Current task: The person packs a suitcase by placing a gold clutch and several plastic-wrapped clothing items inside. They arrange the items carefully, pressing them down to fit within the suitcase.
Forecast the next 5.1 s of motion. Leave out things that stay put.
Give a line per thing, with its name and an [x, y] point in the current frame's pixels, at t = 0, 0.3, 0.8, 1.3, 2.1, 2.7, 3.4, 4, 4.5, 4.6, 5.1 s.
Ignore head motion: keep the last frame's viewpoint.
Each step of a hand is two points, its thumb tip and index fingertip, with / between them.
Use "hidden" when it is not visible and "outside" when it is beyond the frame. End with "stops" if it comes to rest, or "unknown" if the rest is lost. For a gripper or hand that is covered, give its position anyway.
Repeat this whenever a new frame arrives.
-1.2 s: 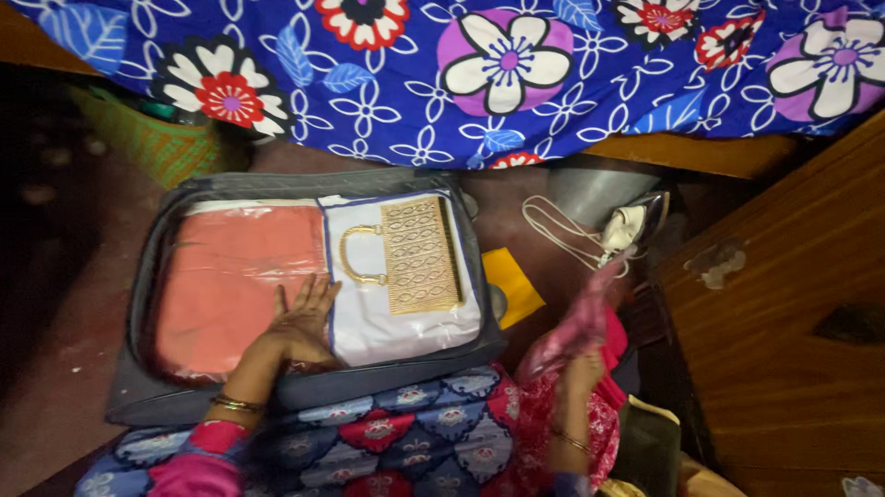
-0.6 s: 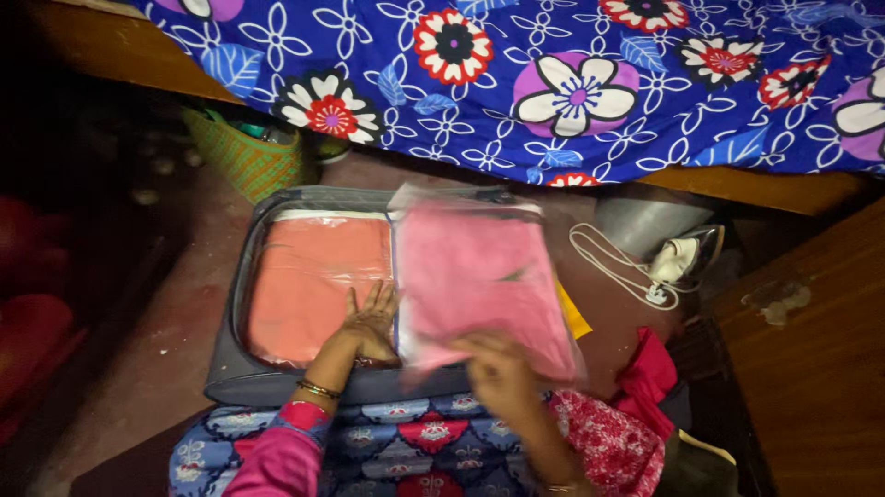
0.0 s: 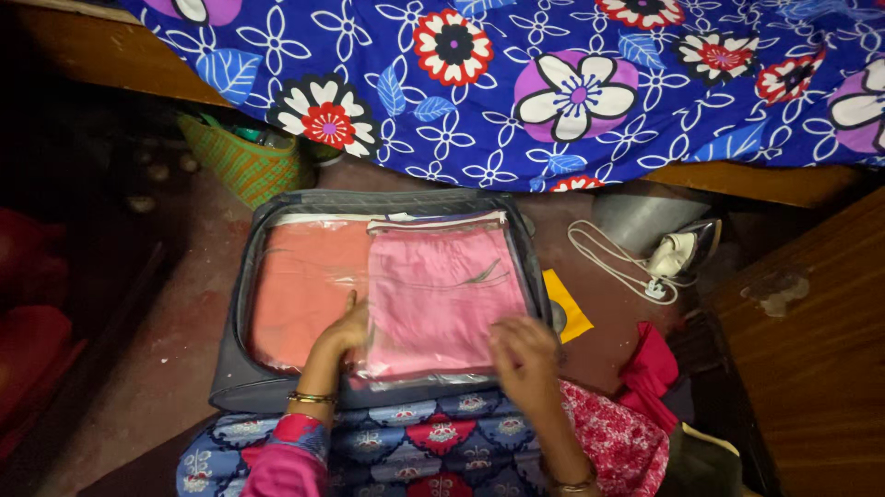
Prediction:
pink garment in clear plastic bag: [442, 300] [431, 295] [408, 290] [374, 287] [360, 286] [364, 285] [363, 283] [366, 279] [353, 279] stops
left hand: [390, 308]/[379, 300] [347, 275]/[359, 285] [348, 293]/[345, 298] [309, 291]/[299, 287] [309, 301]/[292, 267] [323, 381]/[325, 362] [326, 387]/[319, 366] [306, 276]/[298, 253] [289, 282]/[286, 278] [292, 277]/[288, 273] [358, 274]/[320, 243]
right hand: [493, 340]/[490, 329] [497, 341]/[504, 323] [470, 337]/[481, 317] [457, 339]/[466, 313] [429, 345]/[435, 325] [423, 349]/[435, 313] [423, 349]/[434, 299] [427, 326]/[448, 283] [419, 341]/[436, 287] [418, 342]/[435, 287] [414, 350]/[432, 287]

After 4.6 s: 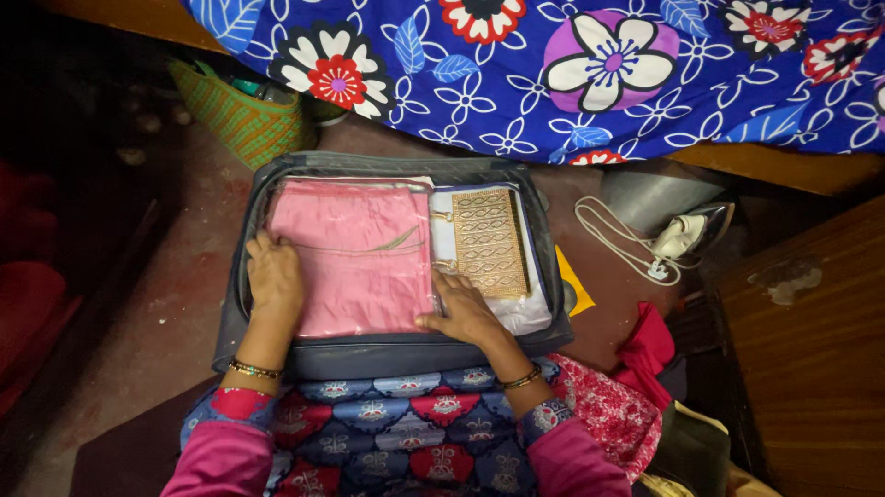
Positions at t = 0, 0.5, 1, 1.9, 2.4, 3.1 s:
left hand: [285, 251]/[280, 246] [355, 250]/[315, 215] [347, 241]/[305, 208] [353, 240]/[320, 204] [350, 239]/[317, 202] [329, 311]/[325, 290]
right hand: [417, 324]/[436, 267] [413, 332]/[434, 267] [417, 330]/[431, 269] [374, 264]/[401, 215] [392, 300]/[399, 228] [404, 334]/[396, 251]

